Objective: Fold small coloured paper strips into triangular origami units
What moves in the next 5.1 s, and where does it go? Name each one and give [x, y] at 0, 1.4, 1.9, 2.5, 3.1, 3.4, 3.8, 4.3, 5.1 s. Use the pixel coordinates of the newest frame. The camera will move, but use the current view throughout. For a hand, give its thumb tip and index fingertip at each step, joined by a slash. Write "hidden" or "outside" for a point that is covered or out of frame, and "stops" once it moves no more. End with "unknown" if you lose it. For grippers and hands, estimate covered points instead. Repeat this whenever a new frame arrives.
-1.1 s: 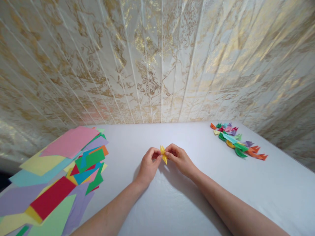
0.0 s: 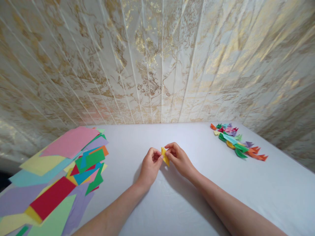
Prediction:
right hand: [165, 153]/[166, 150] [164, 157]/[166, 162] [165, 153]/[168, 158] [167, 151]/[168, 158] [164, 155]/[167, 156] [168, 157]/[167, 158] [166, 161]/[161, 157] [167, 158]/[162, 157] [165, 153]/[167, 156]

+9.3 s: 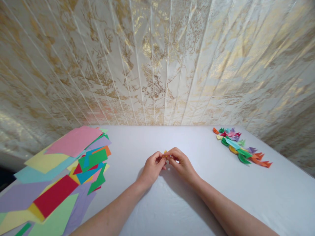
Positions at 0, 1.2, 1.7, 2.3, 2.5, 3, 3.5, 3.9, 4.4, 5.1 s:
left hand: [167, 158]/[166, 162] [167, 157]/[167, 162] [166, 157]/[167, 162] [167, 156]/[166, 163] [167, 156]/[167, 164] [168, 156]/[165, 158] stops

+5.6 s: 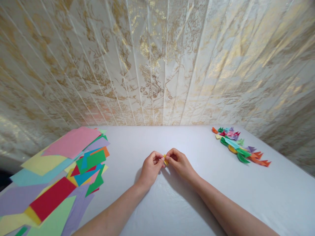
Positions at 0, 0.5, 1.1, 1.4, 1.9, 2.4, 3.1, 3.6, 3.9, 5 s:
right hand: [166, 157]/[167, 159] [166, 158]/[168, 158] [166, 159]/[168, 156] [169, 155]/[169, 154] [168, 157]/[168, 156] [167, 159]/[168, 156] [166, 158]/[168, 157] [169, 159]/[169, 157] [172, 161]/[168, 159] [168, 159]/[167, 161]

